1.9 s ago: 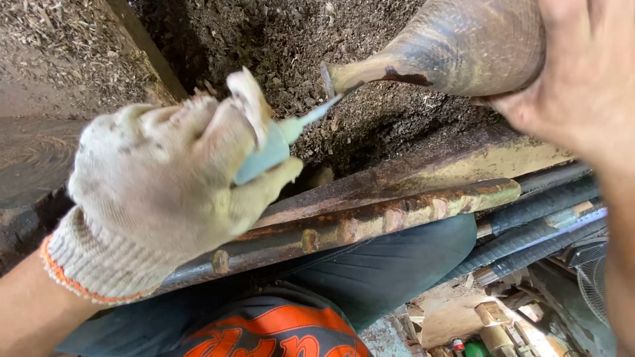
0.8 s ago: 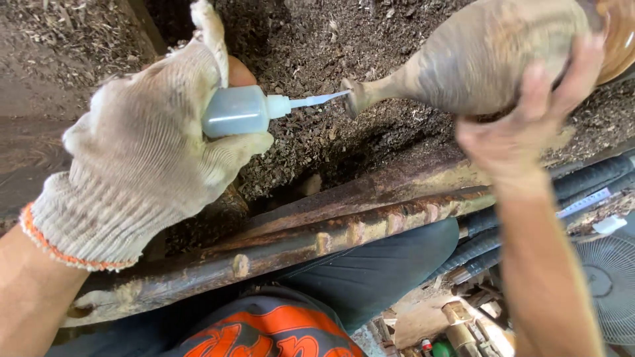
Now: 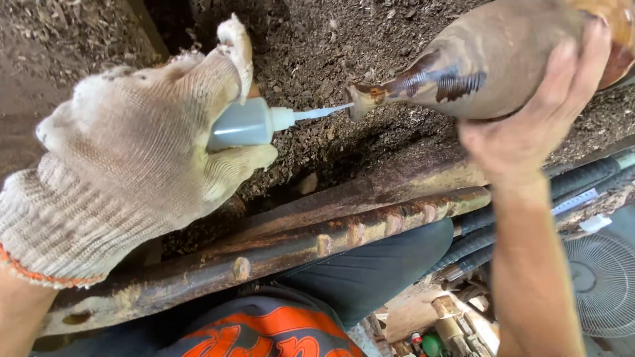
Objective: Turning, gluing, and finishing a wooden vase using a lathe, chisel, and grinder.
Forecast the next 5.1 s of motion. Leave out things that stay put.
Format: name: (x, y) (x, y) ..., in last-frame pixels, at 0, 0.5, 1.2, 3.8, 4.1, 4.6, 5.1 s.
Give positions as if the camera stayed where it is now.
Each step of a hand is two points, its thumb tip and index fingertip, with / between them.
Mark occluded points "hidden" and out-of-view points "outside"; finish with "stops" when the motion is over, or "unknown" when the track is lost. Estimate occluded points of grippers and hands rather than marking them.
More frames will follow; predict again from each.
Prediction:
small plastic glue bottle: (248, 123) (263, 131) (275, 121) (327, 193) (419, 174) (447, 162) (482, 151)
unfinished wooden vase: (491, 61) (484, 65) (471, 75) hidden (470, 89) (504, 111) (500, 106)
black lathe chuck with wooden face: (615, 35) hidden hidden hidden (599, 58) (575, 88) (565, 83)
left hand: (266, 148)/(241, 47) (288, 168)/(256, 64) (300, 157)/(270, 61) (350, 209)/(330, 173) (436, 186)/(417, 156) (464, 173)/(444, 134) (498, 162)/(491, 126)
right hand: (459, 90)/(564, 49) (461, 93)/outside (478, 134)/(476, 48) unknown

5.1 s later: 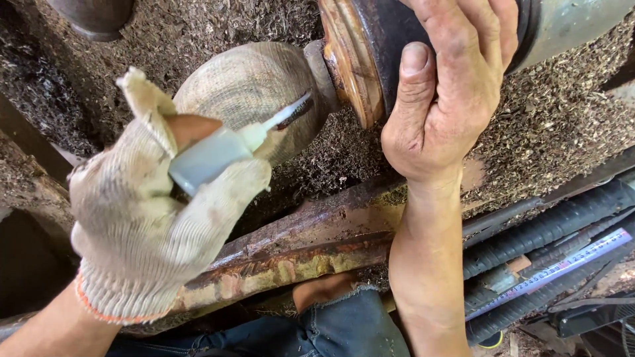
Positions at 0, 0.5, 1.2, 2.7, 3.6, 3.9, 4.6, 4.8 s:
small plastic glue bottle: (216, 157) (181, 184) outside outside outside outside (164, 158) (193, 157)
black lathe chuck with wooden face: (402, 52) (399, 51) (446, 24) stops
left hand: (269, 167)/(236, 126) (218, 179)/(202, 152) (36, 178)/(9, 147) outside outside (17, 165)/outside (201, 183)/(213, 183) (228, 177)/(214, 131)
right hand: (411, 40)/outside (407, 46)/outside (356, 170)/(352, 148) (219, 66)/outside (161, 135)/(202, 47) (266, 202)/(341, 137) (353, 217)/(368, 200) (354, 221)/(366, 203)

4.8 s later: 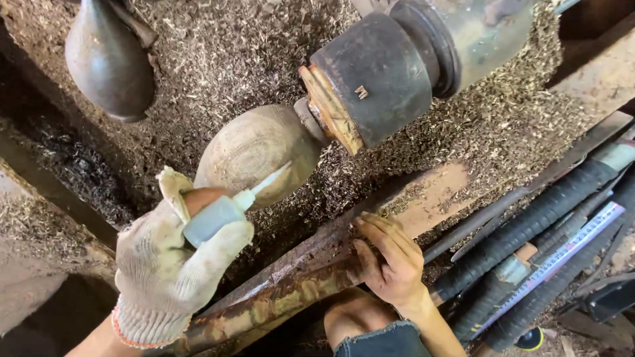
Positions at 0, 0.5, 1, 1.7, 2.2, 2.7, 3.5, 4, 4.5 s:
small plastic glue bottle: (216, 219) (216, 225) (153, 224) (186, 226) (230, 183) (239, 180) outside outside hidden
unfinished wooden vase: (256, 157) (256, 157) (260, 142) (273, 158) (242, 149) (241, 146) (273, 141) stops
black lathe chuck with wooden face: (369, 81) (369, 81) (385, 56) (394, 70) (349, 82) (350, 74) (387, 65) stops
notched wooden tool rest bar: (253, 315) (253, 315) (253, 315) (253, 315) (253, 315) (253, 315) (309, 258) (286, 248) (286, 248)
left hand: (243, 228)/(227, 197) (242, 222)/(220, 194) (177, 242)/(169, 211) (221, 228)/(203, 190) (258, 189)/(230, 156) (267, 185)/(239, 160) outside outside (177, 265)/(81, 207)
right hand: (357, 239)/(362, 222) (368, 219)/(376, 203) (380, 106)/(355, 45) (369, 120)/(366, 69) (340, 111)/(309, 65) (335, 110)/(307, 63) (452, 268)/(436, 268) unknown

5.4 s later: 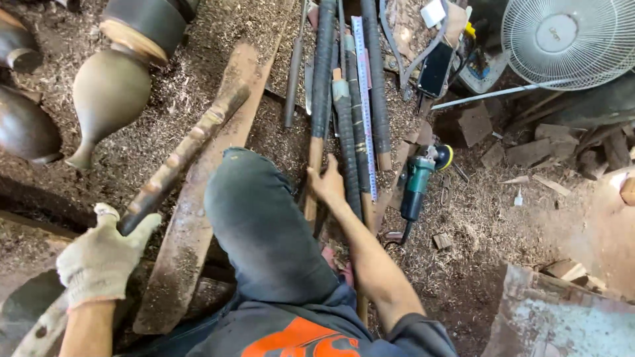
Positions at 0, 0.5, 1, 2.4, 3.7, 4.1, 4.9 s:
notched wooden tool rest bar: (149, 196) (143, 206) (145, 230) (208, 253) stops
flat steel chisel: hidden hidden (332, 94) (258, 124) (232, 107) (233, 105) (233, 120)
long black-wrapped turning tool with bare wooden end: (322, 74) (312, 67) (322, 45) stops
left hand: (157, 222)/(104, 217) (162, 223)/(102, 212) (153, 226)/(98, 214) (203, 96)/(215, 101) (184, 93)/(194, 94) stops
right hand: (311, 168)/(326, 153) (296, 146)/(306, 130) (326, 142)/(328, 139) (271, 132)/(260, 111) (247, 110)/(234, 97) (249, 105)/(235, 93) (236, 127)/(226, 113)

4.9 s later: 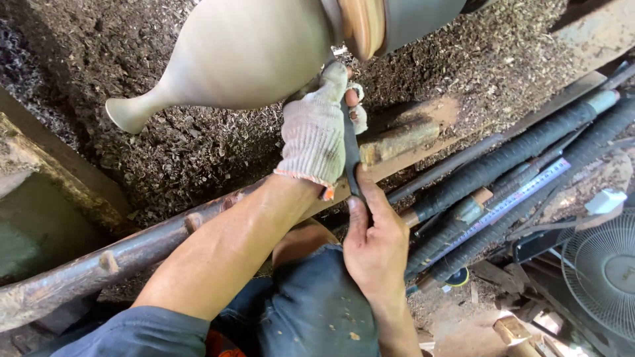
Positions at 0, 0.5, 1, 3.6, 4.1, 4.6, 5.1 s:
notched wooden tool rest bar: (179, 230) (179, 230) (179, 230) (179, 230) (179, 230) (126, 232) (191, 196)
flat steel chisel: (350, 149) (350, 166) (352, 165) (457, 200) hidden hidden hidden
flat steel chisel: hidden hidden hidden hidden (479, 220) (378, 188) (377, 135)
long black-wrapped turning tool with taped collar: hidden hidden hidden (461, 247) (479, 233) stops
left hand: (342, 67)/(350, 77) (346, 69)/(356, 84) (350, 70)/(360, 87) (267, 91)/(246, 40) (385, 173)/(373, 107) (354, 155)/(328, 139) (350, 77)/(355, 73)
right hand: (353, 199)/(362, 171) (350, 203)/(360, 174) (354, 201)/(365, 174) (441, 257)/(470, 246) (434, 251)/(450, 242) (377, 232)/(387, 209) (390, 185)/(400, 163)

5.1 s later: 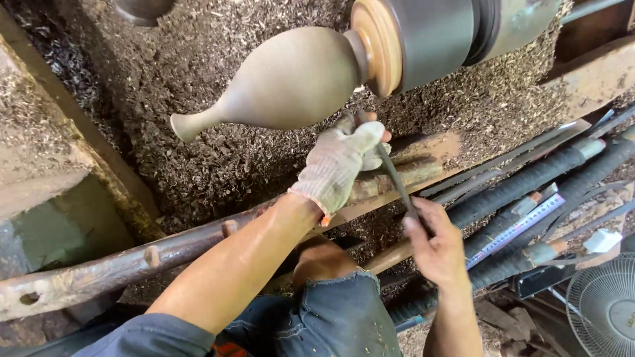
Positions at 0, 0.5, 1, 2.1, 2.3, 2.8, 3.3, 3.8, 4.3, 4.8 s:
flat steel chisel: (395, 177) (383, 151) (384, 152) (378, 161) (376, 170) (373, 191) (375, 191) (381, 172) (392, 160) (384, 179)
left hand: (376, 129)/(377, 124) (365, 98)/(370, 108) (366, 95)/(374, 106) (366, 98)/(371, 107) (367, 100)/(370, 112) (366, 101)/(368, 113) (367, 103)/(371, 110) (369, 101)/(372, 109) (380, 104)/(378, 122) (377, 65)/outside
right hand: (406, 221)/(414, 201) (400, 194)/(406, 172) (398, 191)/(404, 169) (384, 200)/(392, 179) (378, 208)/(387, 184) (374, 213)/(380, 183) (373, 214)/(379, 185) (383, 213)/(391, 185) (399, 217)/(406, 193) (382, 222)/(389, 202)

